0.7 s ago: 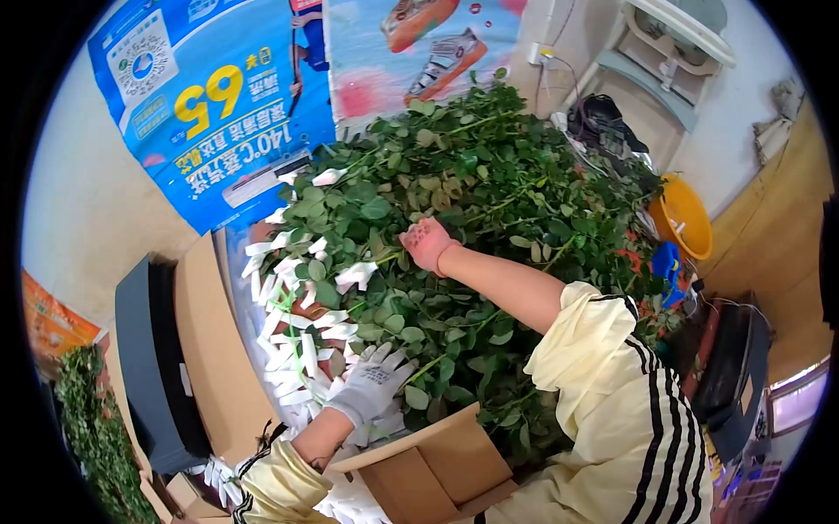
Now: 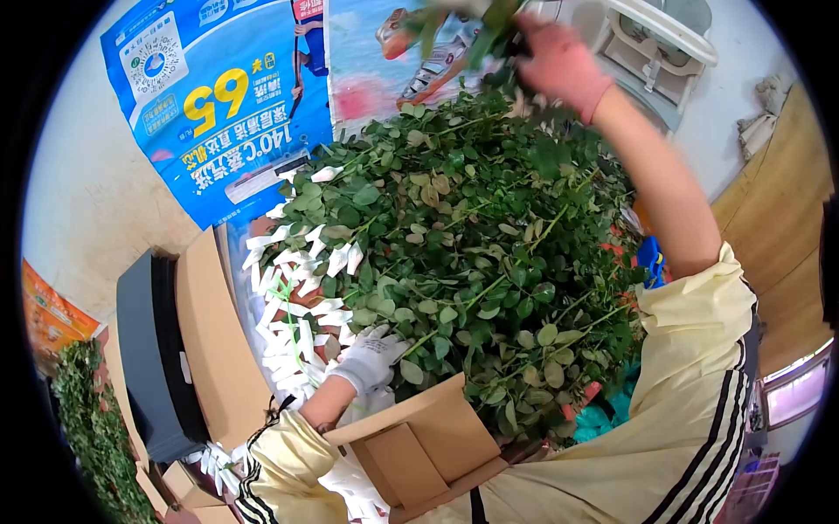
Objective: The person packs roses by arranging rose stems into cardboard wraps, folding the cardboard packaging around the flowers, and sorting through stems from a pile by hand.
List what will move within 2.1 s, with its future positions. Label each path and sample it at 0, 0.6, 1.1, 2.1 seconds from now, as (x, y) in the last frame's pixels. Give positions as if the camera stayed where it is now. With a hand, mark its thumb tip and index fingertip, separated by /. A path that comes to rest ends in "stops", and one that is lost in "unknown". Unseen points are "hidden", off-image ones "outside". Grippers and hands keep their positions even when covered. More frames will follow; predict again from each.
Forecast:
leafy rose stem with white-sleeved bud: (522, 50) (450, 316) stops
left hand: (390, 369)/(408, 341) (390, 357)/(379, 316) (417, 381)/(406, 344) (414, 379)/(400, 337)
right hand: (517, 56)/(511, 24) (439, 274)/(430, 264) (386, 293)/(372, 283) (381, 289)/(373, 281)

